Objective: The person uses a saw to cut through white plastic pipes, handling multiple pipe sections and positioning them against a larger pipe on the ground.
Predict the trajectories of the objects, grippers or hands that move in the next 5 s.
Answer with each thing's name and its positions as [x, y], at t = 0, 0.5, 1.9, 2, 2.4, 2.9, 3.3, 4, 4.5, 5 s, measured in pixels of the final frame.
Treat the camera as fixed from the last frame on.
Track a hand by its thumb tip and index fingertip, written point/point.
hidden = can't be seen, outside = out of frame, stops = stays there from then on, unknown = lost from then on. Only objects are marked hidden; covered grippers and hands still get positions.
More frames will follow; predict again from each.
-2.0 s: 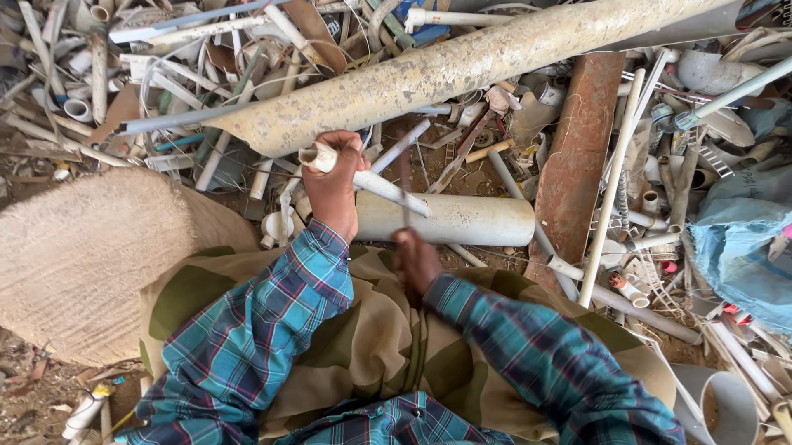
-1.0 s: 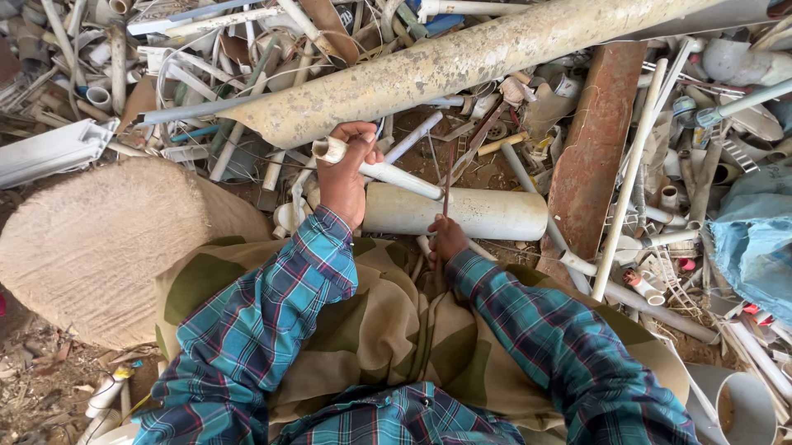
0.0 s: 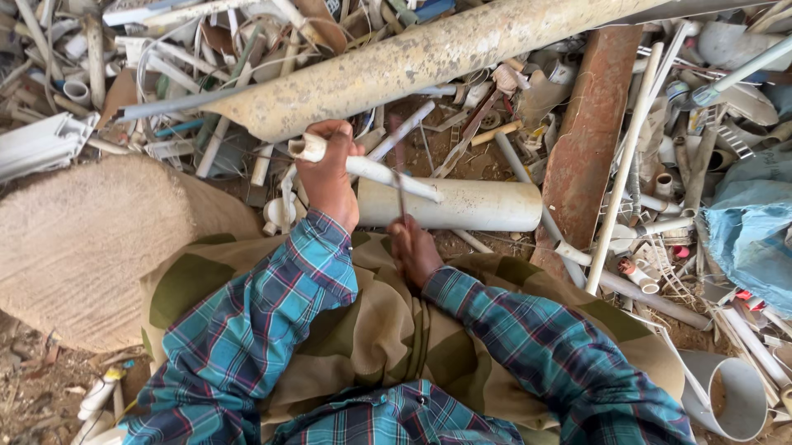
thin white plastic pipe: [371, 169] [373, 170] [391, 175] stops
red saw blade with brown handle: [403, 200] [411, 196] [444, 208] [434, 202] [430, 200] [414, 191] [403, 190] [436, 204] [426, 192] [409, 189]
left hand: [347, 133]/[342, 128] [360, 139]/[360, 130] [382, 150]/[386, 137] [381, 150]/[385, 136] [377, 149]/[381, 134] [384, 149]/[385, 136] [374, 145]/[376, 132] [365, 147]/[369, 132] [388, 160]/[392, 146] [378, 145]/[379, 135]
right hand: [400, 230]/[395, 234] [408, 217]/[397, 222] [445, 204]/[434, 216] [430, 208]/[418, 217] [426, 210]/[417, 220] [413, 220]/[414, 216] [407, 223]/[404, 219] [427, 212]/[429, 211] [422, 213]/[419, 208] [412, 222]/[410, 217]

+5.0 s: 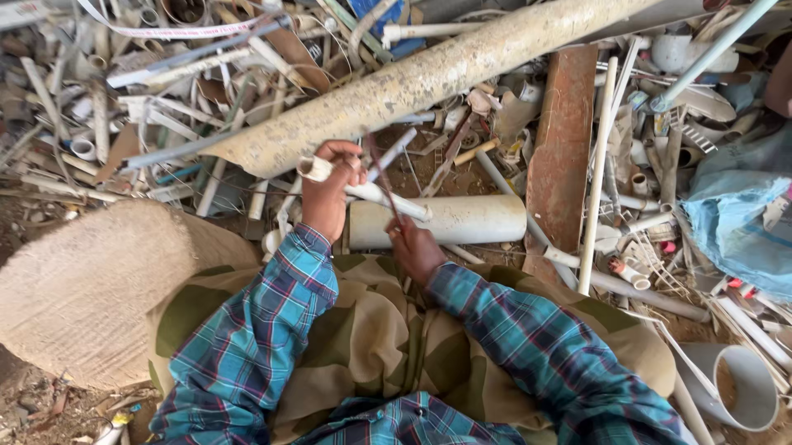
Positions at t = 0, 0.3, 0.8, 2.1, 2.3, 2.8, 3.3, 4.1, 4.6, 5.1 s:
red saw blade with brown handle: [392, 206] [421, 216] [399, 204] [387, 207] [426, 211] [416, 204] [403, 200] [411, 207] [393, 206] [385, 203]
left hand: [355, 165]/[356, 156] [327, 150]/[323, 147] [352, 162]/[322, 132] [342, 157]/[339, 150] [347, 161]/[350, 154] [365, 174]/[371, 160] [367, 174]/[376, 161] [362, 172]/[369, 154] stops
right hand: [398, 236]/[396, 232] [410, 228]/[410, 228] [398, 236]/[399, 233] [391, 243]/[393, 238] [416, 229]/[417, 238] [407, 229]/[408, 229] [402, 230]/[400, 225] [405, 229]/[404, 226] [393, 234]/[391, 228] [387, 234]/[383, 229]

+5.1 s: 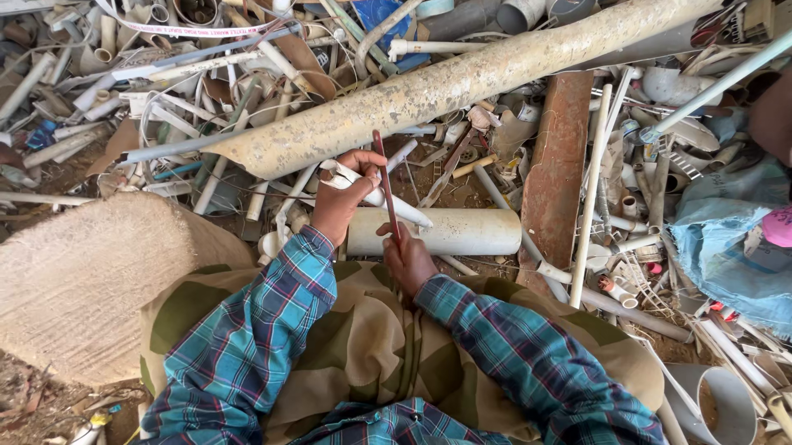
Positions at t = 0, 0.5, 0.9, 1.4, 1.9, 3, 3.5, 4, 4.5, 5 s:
red saw blade with brown handle: [391, 213] [406, 219] [403, 225] [428, 228] [426, 224] [424, 227] [410, 222] [401, 217] [418, 220] [433, 227]
left hand: [374, 183]/[382, 168] [363, 169]/[367, 159] [354, 162]/[356, 154] [355, 159]/[354, 154] [369, 177]/[375, 171] [380, 193]/[385, 184] stops
right hand: [392, 243]/[387, 238] [402, 244]/[401, 243] [400, 251]/[400, 245] [416, 244]/[416, 247] [417, 243]/[416, 244] [414, 241]/[415, 243] [400, 247]/[402, 250] [400, 246]/[402, 249] [404, 242]/[407, 247] [415, 243]/[417, 245]

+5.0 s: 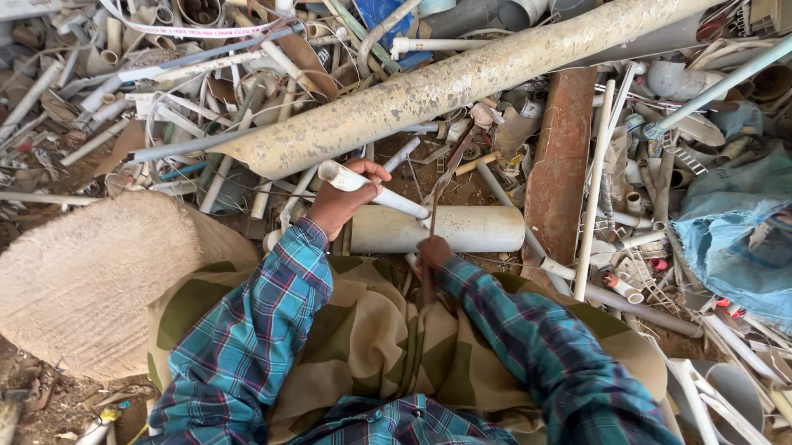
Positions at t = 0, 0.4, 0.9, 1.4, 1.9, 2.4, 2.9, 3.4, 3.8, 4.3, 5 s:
thin white plastic pipe: [377, 194] [380, 196] [384, 199] [380, 197] [381, 199] [382, 199] [382, 200] [381, 199] [379, 197] [403, 168] [422, 176]
red saw blade with brown handle: [432, 227] [432, 229] [433, 228] [425, 223] [415, 217] [402, 214] [401, 210] [412, 213] [408, 217] [486, 189] [506, 182]
left hand: [380, 191]/[386, 182] [380, 194]/[388, 184] [385, 200]/[393, 192] [381, 200]/[390, 189] [381, 199]/[390, 190] [381, 200]/[390, 190] [382, 201]/[389, 191] [380, 198]/[386, 187] [378, 195]/[384, 185] [341, 164]/[353, 163] [315, 158]/[352, 160]
right hand: [415, 244]/[416, 246] [419, 240]/[418, 245] [418, 242]/[417, 242] [412, 238]/[412, 243] [404, 241]/[402, 235] [401, 246]/[401, 243] [400, 241]/[402, 238] [406, 235]/[407, 232] [401, 244]/[402, 243] [469, 179]/[475, 161] [486, 175]/[489, 165]

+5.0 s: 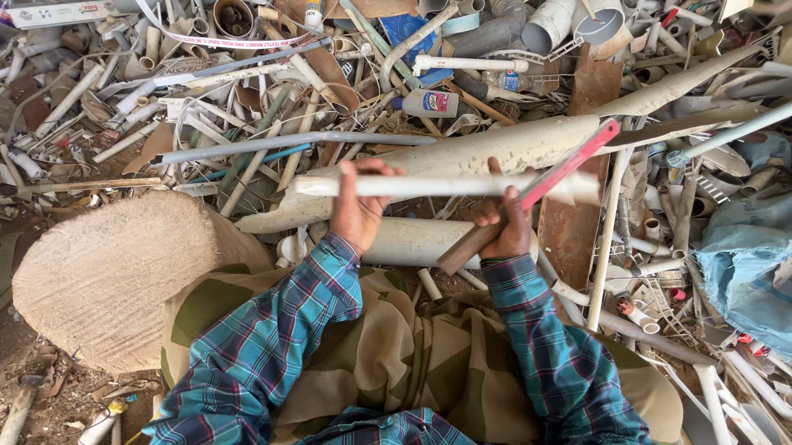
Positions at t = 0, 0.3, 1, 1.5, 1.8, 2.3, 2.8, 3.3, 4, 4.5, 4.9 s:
thin white plastic pipe: [445, 187] [538, 178] [438, 202] [433, 204] [433, 212] [417, 201] [389, 196] [389, 199] [395, 204] stops
red saw blade with brown handle: [530, 198] [610, 170] [422, 197] [436, 195] [467, 193] [462, 223] [418, 222] [422, 220] [444, 245] [423, 232] [416, 234]
left hand: [344, 164]/[379, 167] [428, 232]/[423, 250] [441, 230]/[439, 172] [440, 225]/[437, 182] [442, 229]/[444, 180] [422, 212]/[430, 170] [400, 204]/[397, 193] [401, 199]/[393, 193] [391, 207]/[387, 199] stops
right hand: [510, 189]/[513, 180] [557, 170]/[581, 150] [428, 224]/[446, 185] [432, 230]/[449, 183] [444, 218]/[438, 219] [449, 213]/[467, 196] [419, 248]/[418, 243] [420, 242]/[421, 235] [433, 254]/[435, 254] [416, 257]/[418, 255] [408, 262]/[409, 254]

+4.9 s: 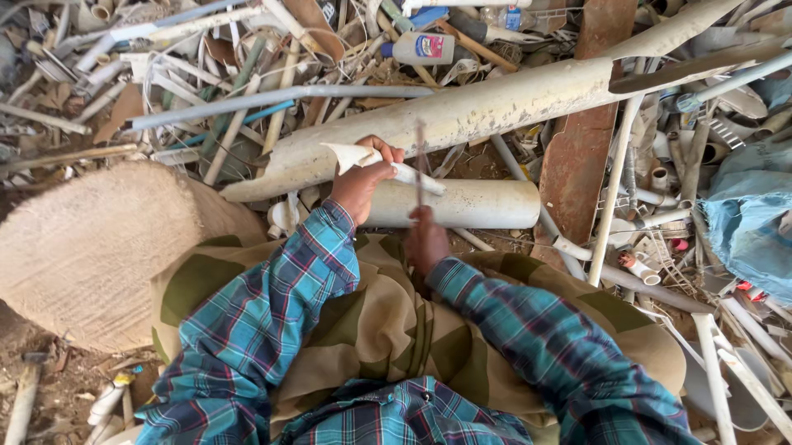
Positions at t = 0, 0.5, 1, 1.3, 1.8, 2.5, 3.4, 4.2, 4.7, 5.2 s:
red saw blade with brown handle: [420, 198] [420, 207] [434, 206] [433, 207] [452, 211] [448, 209] [420, 199] [413, 199] [410, 199] [443, 212]
left hand: [394, 170]/[388, 162] [389, 165]/[381, 156] [385, 164]/[375, 155] [384, 166]/[376, 157] [386, 171]/[381, 160] [382, 165]/[374, 155] [378, 156]/[372, 150] [385, 163]/[380, 156] [383, 164]/[375, 156] [387, 165]/[382, 157]
right hand: [411, 228]/[412, 219] [420, 239]/[422, 231] [431, 230]/[434, 225] [425, 227]/[427, 225] [440, 226]/[444, 221] [437, 235]/[443, 228] [415, 228]/[416, 222] [412, 244]/[413, 235] [408, 226]/[409, 221] [426, 235]/[427, 228]

